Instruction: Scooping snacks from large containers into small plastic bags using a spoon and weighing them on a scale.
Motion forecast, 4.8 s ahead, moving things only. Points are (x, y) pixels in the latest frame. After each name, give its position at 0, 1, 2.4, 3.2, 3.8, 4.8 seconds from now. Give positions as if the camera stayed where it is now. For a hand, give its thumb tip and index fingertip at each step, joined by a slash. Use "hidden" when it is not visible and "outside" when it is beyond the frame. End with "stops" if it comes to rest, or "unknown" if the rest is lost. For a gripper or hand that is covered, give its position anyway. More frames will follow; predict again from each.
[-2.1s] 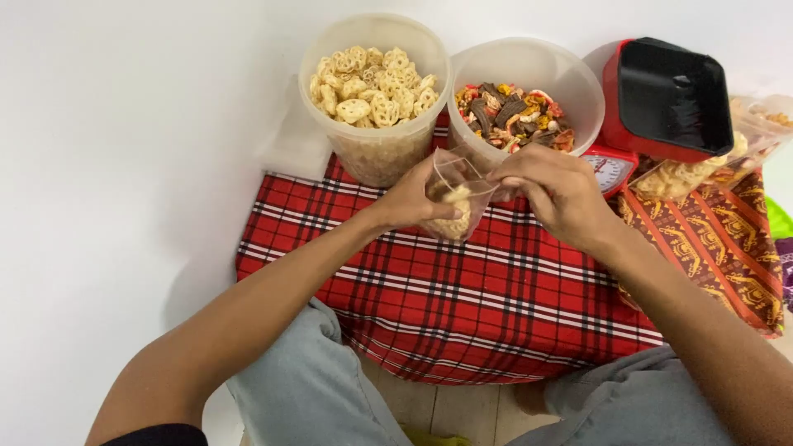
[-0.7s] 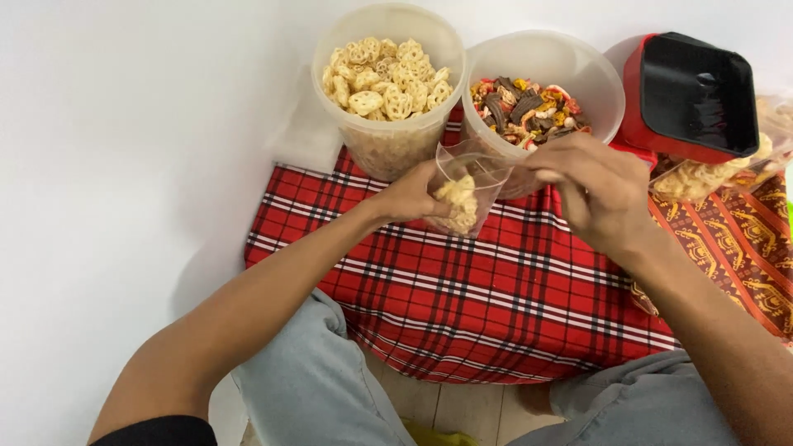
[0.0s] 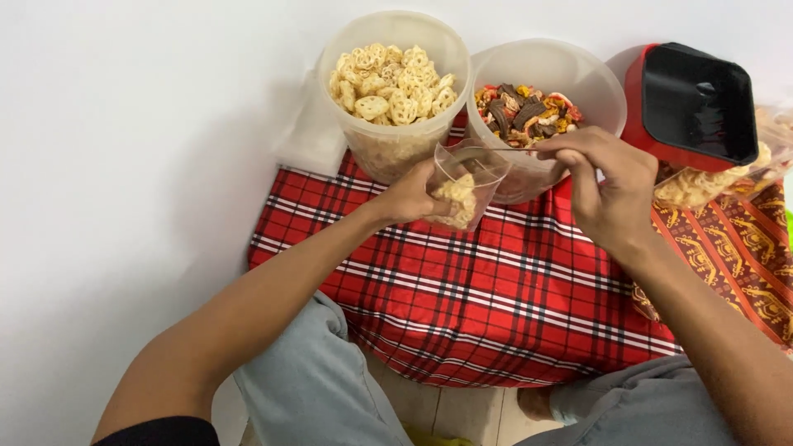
small clear plastic bag of snacks: (465, 188) (459, 188) (449, 187) (452, 188) (446, 215) (335, 195)
long metal spoon: (515, 150) (516, 158) (499, 170) (536, 148) (483, 201) (400, 21)
left hand: (447, 214)/(461, 173) (461, 212)/(467, 179) (458, 205)/(460, 181) (460, 211)/(459, 155) (473, 231)/(489, 180) (359, 178)/(345, 142)
right hand: (564, 147)/(541, 144) (549, 153)/(533, 155) (525, 157)/(512, 169) (596, 132)/(566, 137) (509, 194)/(501, 198) (423, 8)/outside

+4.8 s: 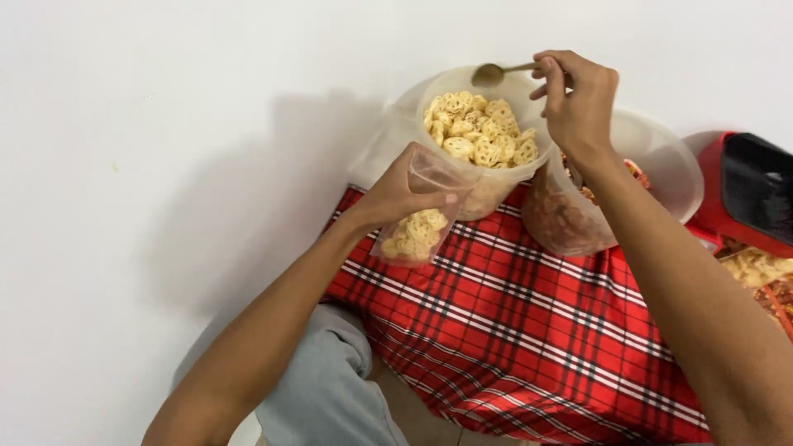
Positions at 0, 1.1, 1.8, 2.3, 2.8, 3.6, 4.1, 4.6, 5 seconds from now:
small clear plastic bag of snacks: (421, 213) (428, 212) (429, 210) (429, 208) (426, 209) (436, 207) stops
long metal spoon: (517, 68) (513, 75) (514, 82) (514, 88) (518, 89) (493, 125) (485, 131) (516, 63) (514, 60)
left hand: (451, 201)/(438, 165) (455, 202)/(433, 150) (457, 201)/(439, 151) (456, 198)/(443, 156) (454, 198)/(436, 152) (456, 208)/(448, 148) (460, 209)/(452, 157) stops
right hand: (543, 61)/(534, 53) (543, 58)/(530, 63) (564, 60)/(545, 69) (557, 64)/(540, 74) (576, 60)/(559, 69) (547, 85)/(526, 94) (527, 92)/(513, 107) (533, 54)/(522, 56) (538, 42)/(530, 44)

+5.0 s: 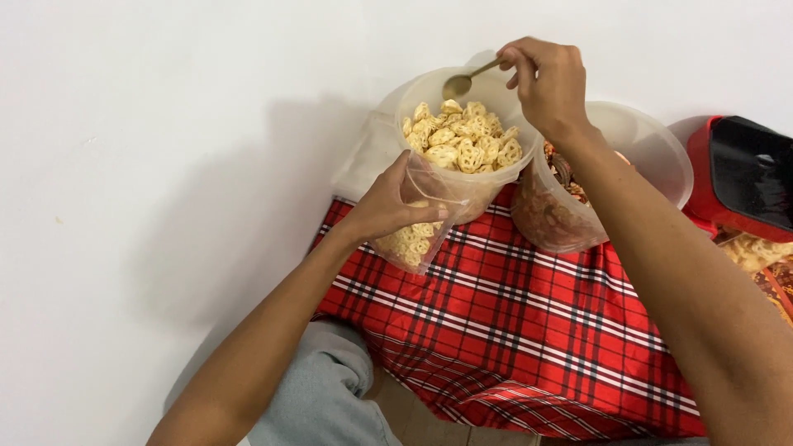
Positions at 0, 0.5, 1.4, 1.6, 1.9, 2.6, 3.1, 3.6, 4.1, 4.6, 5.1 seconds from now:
small clear plastic bag of snacks: (420, 219) (419, 221) (417, 222) (416, 222) (433, 228) (540, 233) (580, 231) (589, 233) (583, 232) (580, 235) (553, 244)
long metal spoon: (483, 69) (483, 89) (499, 89) (504, 82) (528, 105) (600, 209) (670, 186) (663, 227) (648, 235) (651, 222) (728, 196)
left hand: (443, 217)/(431, 172) (442, 217)/(430, 173) (440, 217)/(428, 172) (439, 216)/(428, 173) (454, 223)/(446, 179) (563, 244)/(560, 188) (602, 249)/(591, 182) (596, 259)/(598, 197) (591, 260)/(597, 189) (593, 256)/(592, 196) (589, 232)/(574, 193)
right hand: (505, 50)/(498, 52) (494, 70)/(488, 80) (541, 62)/(524, 73) (556, 46)/(539, 59) (588, 59)/(564, 77) (632, 194)/(613, 195) (722, 173)/(716, 171) (708, 219)/(703, 210) (691, 229)/(683, 220) (709, 219)/(697, 213) outside

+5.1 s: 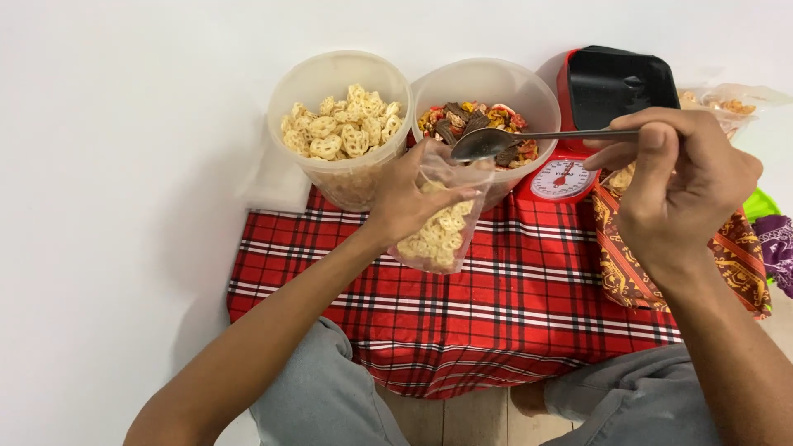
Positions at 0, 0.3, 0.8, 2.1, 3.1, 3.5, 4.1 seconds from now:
small clear plastic bag of snacks: (442, 214) (442, 209) (441, 221) (448, 247) (442, 245) (438, 240) (436, 237)
long metal spoon: (558, 135) (566, 128) (571, 124) (485, 202) (484, 200) (473, 202) (467, 205)
left hand: (471, 194)/(451, 158) (455, 177)/(445, 148) (469, 189)/(448, 138) (449, 251)/(459, 213) (435, 254)/(450, 210) (433, 247)/(446, 205) (439, 248)/(444, 205)
right hand: (641, 117)/(628, 120) (647, 109)/(637, 110) (660, 104)/(650, 102) (517, 196)/(508, 197) (523, 196)/(515, 205) (505, 204)/(499, 203) (492, 206)/(491, 211)

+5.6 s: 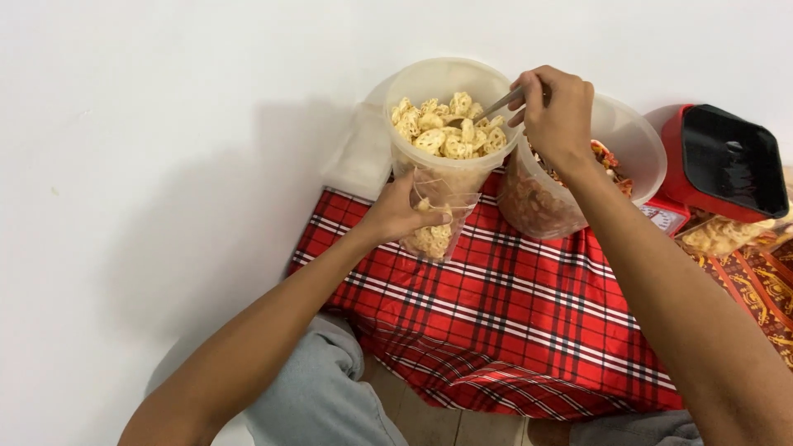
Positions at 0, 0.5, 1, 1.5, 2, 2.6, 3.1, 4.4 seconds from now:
small clear plastic bag of snacks: (439, 221) (439, 218) (440, 220) (442, 224) (445, 225) (478, 233) (507, 235) (508, 237)
long metal spoon: (497, 107) (512, 109) (517, 112) (515, 114) (514, 114) (529, 197) (582, 216) (565, 224)
left hand: (446, 221)/(433, 185) (447, 221)/(438, 185) (447, 222)/(438, 189) (451, 227)/(440, 189) (449, 232)/(441, 189) (473, 249)/(480, 201) (504, 252)/(510, 210) (499, 255)/(515, 212)
right hand: (524, 77)/(512, 91) (556, 75)/(540, 87) (559, 68)/(546, 87) (561, 65)/(546, 86) (565, 71)/(550, 88) (564, 184)/(558, 179) (639, 210)/(620, 225) (607, 211)/(594, 221)

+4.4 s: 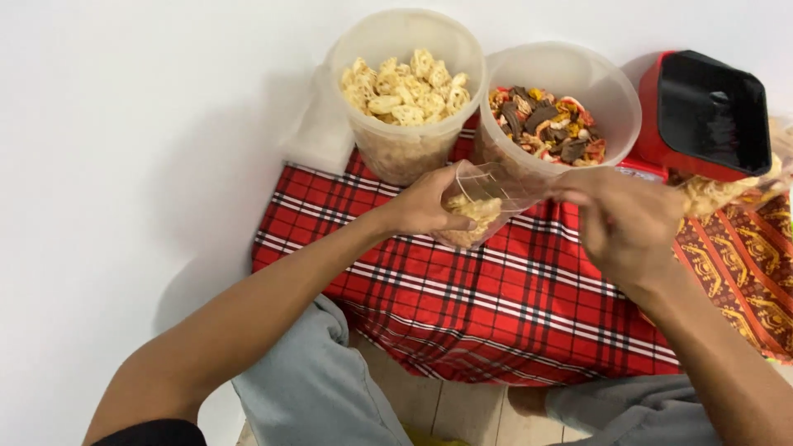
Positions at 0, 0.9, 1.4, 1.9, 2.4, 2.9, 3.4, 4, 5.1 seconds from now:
small clear plastic bag of snacks: (476, 208) (402, 190) (402, 186) (401, 186) (412, 188) (455, 197) (494, 209) (517, 202) (528, 201)
long metal spoon: (527, 192) (464, 43) (455, 44) (468, 46) (503, 78) (498, 174) (558, 183) (640, 149) (642, 155)
left hand: (466, 228)/(483, 181) (404, 197)/(408, 155) (406, 197)/(409, 152) (404, 193)/(407, 151) (415, 195)/(418, 157) (447, 217)/(464, 172) (495, 220)/(510, 178) (528, 198)/(532, 190) (519, 225)/(540, 183)
right hand: (570, 176)/(556, 188) outside/(494, 5) (484, 2)/(475, 16) (519, 1)/(499, 17) (556, 22)/(537, 42) (522, 161)/(523, 166) (602, 171)/(590, 182) (725, 137)/(706, 147) (725, 143)/(704, 156)

